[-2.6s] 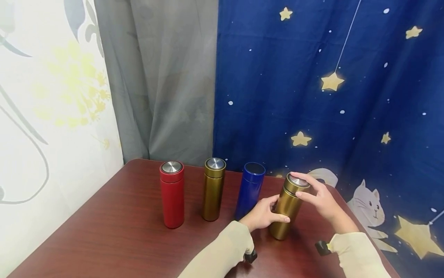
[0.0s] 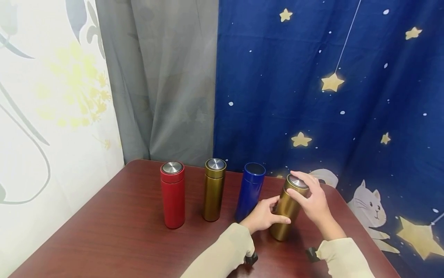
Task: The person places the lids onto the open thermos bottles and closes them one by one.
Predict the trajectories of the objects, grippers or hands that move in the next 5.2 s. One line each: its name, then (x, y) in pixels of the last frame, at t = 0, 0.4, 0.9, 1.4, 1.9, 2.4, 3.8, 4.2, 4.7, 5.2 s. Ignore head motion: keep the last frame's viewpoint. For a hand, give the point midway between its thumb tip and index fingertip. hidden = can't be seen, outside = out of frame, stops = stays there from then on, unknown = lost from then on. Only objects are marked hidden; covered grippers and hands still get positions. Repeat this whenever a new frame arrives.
right hand: (286, 182) (291, 185) (290, 185) (288, 182) (292, 185) (290, 186) (295, 186) stops

